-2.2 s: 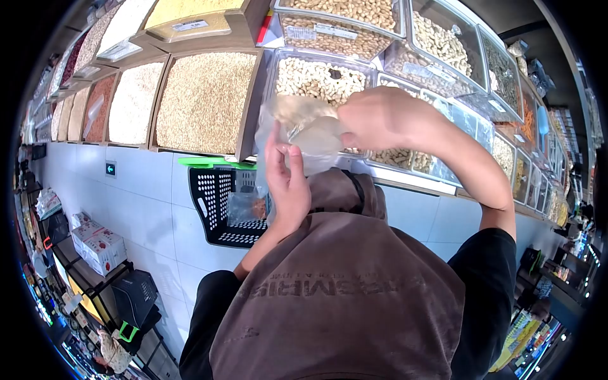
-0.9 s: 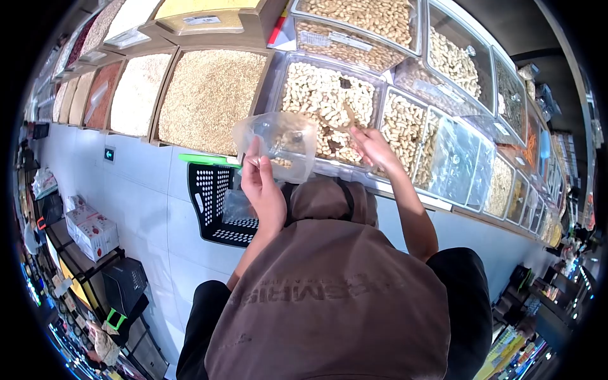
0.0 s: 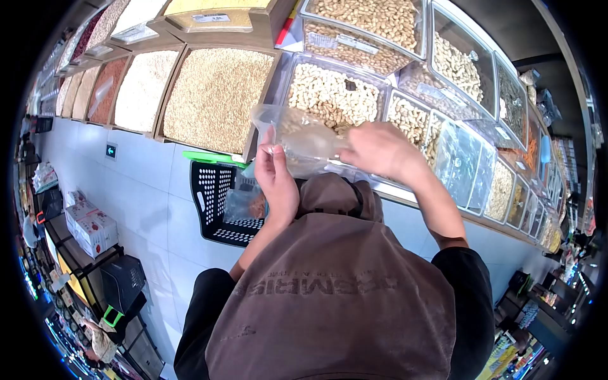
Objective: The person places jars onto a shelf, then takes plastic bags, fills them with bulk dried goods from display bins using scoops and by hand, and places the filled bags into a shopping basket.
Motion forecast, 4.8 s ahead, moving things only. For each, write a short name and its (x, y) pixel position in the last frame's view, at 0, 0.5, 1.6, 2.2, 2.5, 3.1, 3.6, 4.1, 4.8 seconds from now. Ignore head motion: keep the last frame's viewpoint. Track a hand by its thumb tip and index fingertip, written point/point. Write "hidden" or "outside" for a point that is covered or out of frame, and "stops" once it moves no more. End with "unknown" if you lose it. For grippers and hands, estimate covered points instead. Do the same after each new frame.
translucent plastic scoop: (314, 142) (341, 102) (330, 127) (367, 112) (349, 111) (341, 116) (353, 119) (327, 121) (337, 114)
left hand: (278, 145)/(284, 154) (274, 141)/(280, 153) (273, 144)/(280, 154) (270, 149)/(278, 156) (272, 146)/(281, 152) (270, 147)/(279, 150) (274, 142)/(280, 151) (267, 144)/(275, 149) (262, 140)/(269, 149)
right hand: (345, 151)/(366, 153) (347, 104)/(356, 118) (360, 136)/(377, 147) (380, 116)/(390, 123) (357, 115)/(369, 128) (353, 123)/(357, 139) (379, 132)/(395, 153) (350, 135)/(370, 142) (346, 118)/(353, 135)

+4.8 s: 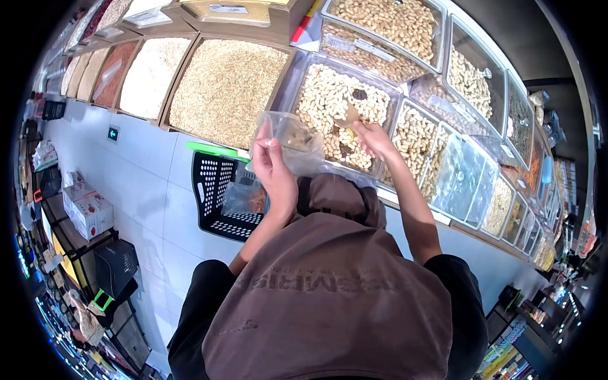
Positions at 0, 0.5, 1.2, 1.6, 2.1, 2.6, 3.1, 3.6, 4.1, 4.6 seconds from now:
clear plastic bag of peanuts: (294, 142) (297, 150) (290, 152) stops
translucent plastic scoop: (348, 118) (338, 138) (355, 125) (354, 128) (360, 127) (321, 149) (410, 129) (412, 133) (409, 138) (409, 138)
left hand: (273, 140)/(279, 150) (282, 141)/(285, 149) (276, 150)/(278, 158) (277, 149)/(279, 160) (278, 149)/(279, 157) (277, 150)/(278, 158) (273, 150)/(276, 160) (273, 153)/(276, 163) (270, 158)/(271, 165) (269, 156)/(269, 164)
right hand: (356, 123)/(362, 141) (357, 151)/(377, 163) (362, 131)/(369, 139) (362, 133)/(368, 150) (378, 141)/(383, 160) (350, 163)/(373, 167) (407, 154)/(416, 157) (396, 153)/(411, 150) (305, 137)/(303, 127) (313, 130)/(318, 128)

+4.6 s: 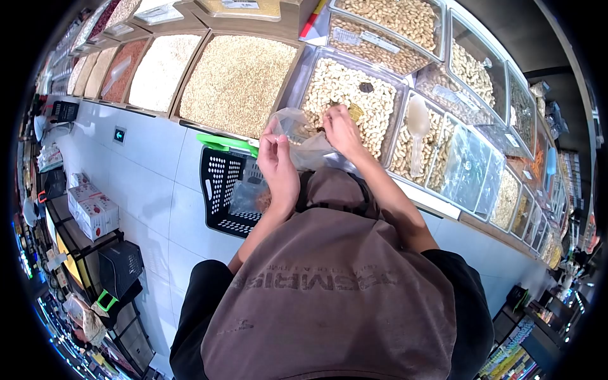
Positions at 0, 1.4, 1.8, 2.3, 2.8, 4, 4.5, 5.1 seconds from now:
clear plastic bag of peanuts: (301, 139) (307, 141) (305, 142) (305, 141) (304, 142) (306, 140) (303, 150) (315, 171)
left hand: (283, 135)/(284, 143) (287, 142)/(285, 150) (287, 143)/(286, 150) (290, 143)/(289, 150) (290, 144)/(289, 152) (291, 143)/(291, 151) (291, 167)/(290, 175) (268, 190)/(272, 197)
right hand: (324, 118)/(328, 117) (342, 127)/(343, 125) (330, 138)/(320, 128) (335, 129)/(333, 122) (324, 138)/(321, 133) (321, 134)/(318, 132) (319, 144)/(327, 138) (368, 167)/(367, 151)

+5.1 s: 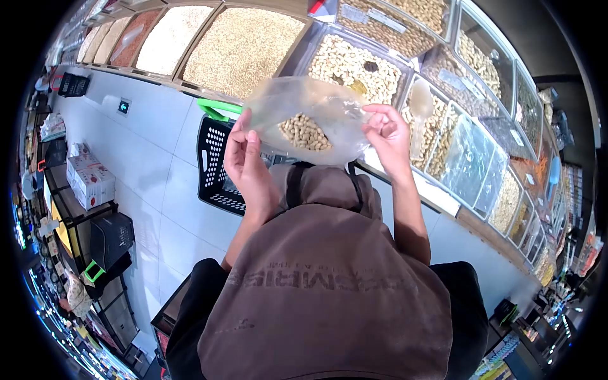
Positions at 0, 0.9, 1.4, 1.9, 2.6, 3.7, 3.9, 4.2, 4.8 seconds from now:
clear plastic bag of peanuts: (306, 122) (347, 233) (310, 255) (266, 249) (248, 241) (258, 180) (259, 175) (265, 164) (265, 167)
left hand: (254, 133)/(257, 141) (363, 280)/(360, 280) (337, 298)/(333, 298) (253, 268)/(242, 254) (246, 249)/(245, 241) (266, 188)/(261, 182) (268, 184)/(263, 178) (270, 172)/(268, 170) (266, 176)/(267, 175)
right hand: (364, 128)/(364, 110) (337, 253)/(342, 216) (320, 265)/(313, 248) (268, 255)/(261, 249) (239, 250)/(235, 244) (253, 181)/(249, 181) (255, 175)/(253, 174) (268, 163)/(268, 162) (272, 162)/(273, 156)

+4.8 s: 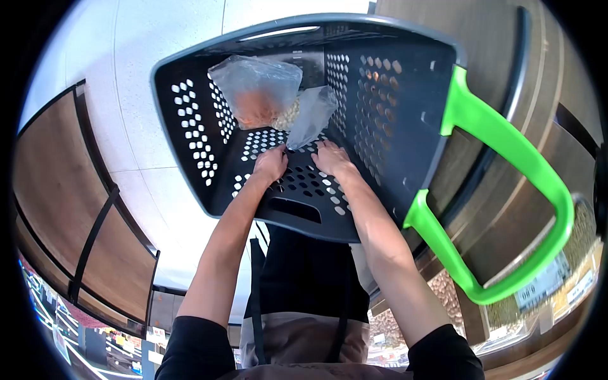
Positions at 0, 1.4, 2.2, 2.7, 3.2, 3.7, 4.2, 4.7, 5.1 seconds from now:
black shopping basket with green handle: (306, 128) (306, 128) (304, 140) (246, 239) (217, 257) (222, 298) (237, 305) (250, 314) (267, 319)
left hand: (285, 156)/(283, 148) (345, 311)/(340, 297) (490, 280)/(486, 264) (339, 357)/(335, 353) (268, 355)/(258, 354) (221, 350)/(217, 341) (171, 347)/(169, 340) (188, 349)/(187, 342) (226, 359)/(222, 351)
right hand: (313, 154)/(320, 142) (318, 319)/(321, 307) (346, 322)/(346, 312) (288, 328)/(290, 320) (263, 353)/(295, 355) (233, 368)/(241, 374) (189, 351)/(196, 351) (222, 358)/(237, 355) (316, 346)/(322, 345)

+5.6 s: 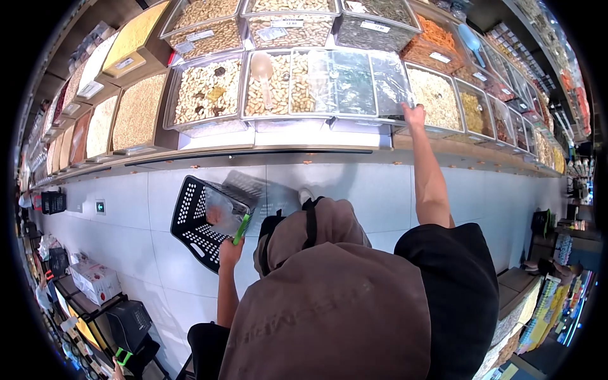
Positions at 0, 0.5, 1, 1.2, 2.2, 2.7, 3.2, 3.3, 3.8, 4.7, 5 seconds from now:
black shopping basket with green handle: (213, 220) (217, 218) (216, 218) (215, 218) (215, 224) (215, 224) (215, 224) (215, 224) (192, 232) (160, 225) (147, 219)
empty clear plastic bag: (361, 83) (361, 83) (381, 73) (389, 72) (456, 48) (440, 103) (206, 199) (193, 227) (208, 245) (183, 244) (170, 241)
left hand: (243, 238)/(236, 243) (245, 228)/(234, 222) (246, 229)/(238, 224) (247, 229)/(239, 224) (332, 135)/(347, 142) (343, 123)/(355, 124) (168, 237)/(173, 225) (169, 270)/(169, 257) (212, 262)/(218, 265) (179, 246)/(192, 252) (163, 237)/(176, 244)
right hand: (402, 104)/(419, 107) (407, 95)/(408, 101) (417, 57)/(420, 61) (428, 49)/(431, 54) (528, 50)/(526, 41) (535, 92)/(526, 85) (382, 27)/(373, 35) (317, 40)/(313, 46) (243, 249)/(231, 242) (190, 237)/(191, 231) (172, 227)/(173, 222)

